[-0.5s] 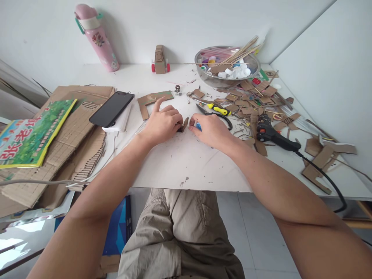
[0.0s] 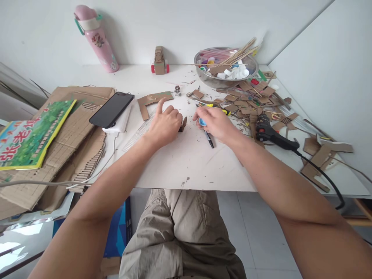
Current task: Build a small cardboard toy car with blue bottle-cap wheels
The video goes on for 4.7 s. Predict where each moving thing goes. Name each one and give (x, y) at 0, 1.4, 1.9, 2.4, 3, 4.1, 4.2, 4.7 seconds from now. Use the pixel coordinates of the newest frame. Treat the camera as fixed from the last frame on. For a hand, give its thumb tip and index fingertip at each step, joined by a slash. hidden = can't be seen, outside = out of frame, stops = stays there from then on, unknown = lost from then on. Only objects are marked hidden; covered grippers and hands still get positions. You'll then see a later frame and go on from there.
blue bottle-cap wheel: (202, 122) (189, 115) (192, 115) (194, 117) (192, 118) stops
left hand: (171, 123)/(178, 127) (171, 118)/(176, 123) (171, 120)/(176, 123) (176, 119)/(179, 124) stops
right hand: (186, 112)/(194, 121) (177, 124)/(184, 114) (184, 120)/(186, 109) (184, 121)/(186, 112) (189, 122)/(186, 116) (179, 128)/(184, 113) stops

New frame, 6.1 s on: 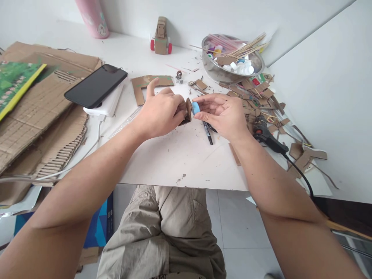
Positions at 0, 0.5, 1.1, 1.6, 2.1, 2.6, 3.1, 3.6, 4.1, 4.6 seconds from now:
small cardboard car chassis: (187, 112) (187, 112) (180, 108) (172, 106) (173, 105) (172, 102) stops
blue bottle-cap wheel: (196, 109) (194, 109) (187, 105) (180, 106) (181, 103) (179, 99) (181, 100) stops
black hot glue gun: (266, 136) (266, 136) (266, 136) (266, 135) (318, 97) (247, 93) (249, 98) stops
left hand: (177, 108)/(179, 118) (178, 109)/(179, 117) (172, 107)/(175, 111) (167, 102)/(170, 106) (164, 101)/(168, 105) stops
right hand: (182, 119)/(188, 101) (181, 119)/(187, 102) (195, 110)/(200, 89) (272, 145)/(263, 134) (276, 109)/(280, 109) (225, 99)/(211, 121) (226, 102)/(212, 124) stops

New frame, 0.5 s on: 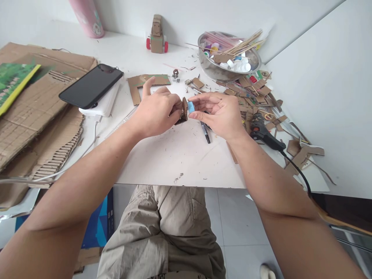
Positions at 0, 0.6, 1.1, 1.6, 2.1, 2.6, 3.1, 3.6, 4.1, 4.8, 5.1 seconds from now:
small cardboard car chassis: (184, 111) (177, 107) (169, 106) (170, 104) (169, 102) stops
blue bottle-cap wheel: (191, 108) (184, 104) (177, 105) (178, 102) (176, 98) (178, 99) (179, 99) (179, 98) (179, 98) (180, 99) (178, 96)
black hot glue gun: (264, 133) (264, 133) (263, 132) (312, 94) (238, 91) (240, 96) (242, 97) stops
left hand: (175, 108)/(176, 116) (169, 106)/(172, 110) (164, 101)/(167, 105) (161, 100)/(165, 104) (160, 98)/(164, 103) (160, 98)/(165, 104) (163, 98)/(166, 105) (161, 97)/(165, 103) stops
right hand: (178, 118)/(183, 101) (191, 109)/(196, 87) (269, 143)/(260, 132) (273, 106)/(277, 106) (219, 97)/(208, 119) (221, 100)/(209, 122) (221, 101)/(209, 123) (221, 102)/(210, 123) (223, 101)/(211, 123) stops

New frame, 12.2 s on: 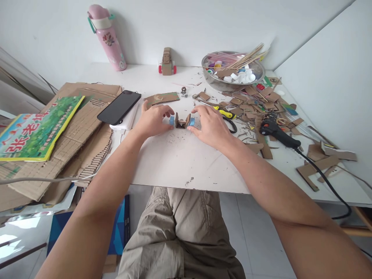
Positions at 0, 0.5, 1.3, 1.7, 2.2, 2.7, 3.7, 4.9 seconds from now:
black scissors: (228, 124) (228, 124) (228, 124) (228, 124) (228, 124) (228, 124) (228, 124) (218, 123)
flat cardboard piece with printed characters: (158, 99) (158, 99) (158, 99) (163, 98) (169, 76) (216, 86) (203, 99) (192, 95)
left hand: (169, 127)/(172, 117) (172, 125)/(178, 114) (174, 125)/(179, 117) (161, 94)/(164, 92) (166, 88)/(166, 68) (202, 102)/(211, 78) (199, 88)/(203, 89) (191, 81)/(186, 89)
right hand: (184, 126)/(184, 115) (181, 123)/(178, 117) (180, 124)/(176, 113) (191, 117)/(186, 98) (191, 111)/(188, 99) (200, 94)/(207, 100) (214, 95)/(208, 91) (217, 129)/(220, 131)

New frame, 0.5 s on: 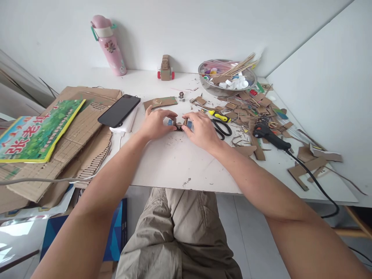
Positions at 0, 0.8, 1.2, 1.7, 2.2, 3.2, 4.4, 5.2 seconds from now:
black scissors: (220, 127) (220, 127) (220, 127) (220, 127) (220, 127) (220, 127) (214, 126) (237, 108)
flat cardboard piece with printed characters: (157, 102) (157, 102) (162, 102) (167, 82) (211, 92) (199, 104) (189, 100) (209, 101)
left hand: (171, 127)/(176, 117) (172, 128)/(177, 120) (160, 98)/(162, 96) (165, 92)/(165, 74) (199, 106)/(207, 84) (195, 93)/(200, 94) (188, 87)/(183, 94) (201, 90)/(200, 93)
right hand: (179, 126)/(176, 120) (178, 127)/(174, 117) (189, 120)/(184, 102) (188, 115)/(185, 104) (197, 99)/(203, 104) (210, 100)/(204, 96) (213, 131)/(216, 133) (211, 87)/(209, 122)

